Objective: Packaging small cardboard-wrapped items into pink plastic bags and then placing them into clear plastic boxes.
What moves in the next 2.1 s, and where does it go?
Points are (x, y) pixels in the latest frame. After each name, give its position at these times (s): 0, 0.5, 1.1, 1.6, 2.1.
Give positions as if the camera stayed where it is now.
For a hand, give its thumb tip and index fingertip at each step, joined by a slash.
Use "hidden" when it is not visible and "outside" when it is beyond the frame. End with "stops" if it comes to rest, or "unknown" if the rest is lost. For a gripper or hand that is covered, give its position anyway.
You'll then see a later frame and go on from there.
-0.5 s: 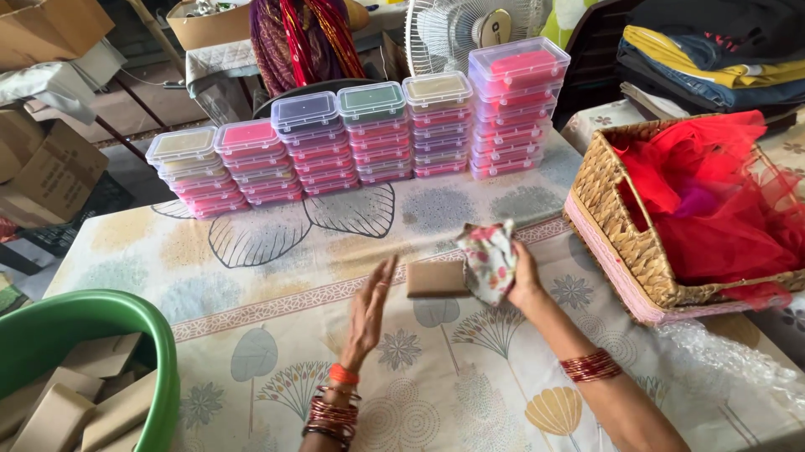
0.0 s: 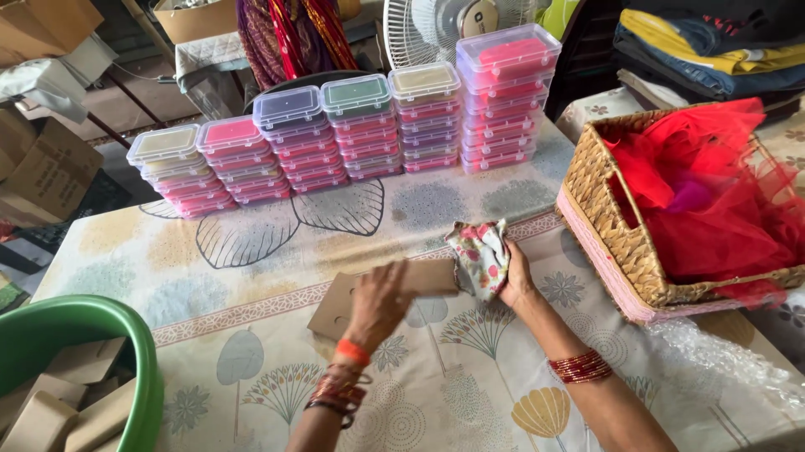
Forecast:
floral cloth: (479, 259) (476, 260) (392, 257) stops
small brown cardboard packet: (430, 277) (429, 262) hidden hidden (406, 321)
left hand: (416, 296)/(403, 259) (444, 280)/(423, 261) (384, 278)/(410, 258) (367, 293)/(378, 260) (364, 300)/(375, 269)
right hand: (506, 237)/(484, 236) (502, 239)/(481, 237) (392, 288)/(382, 253) (389, 287)/(377, 262) (387, 288)/(384, 252)

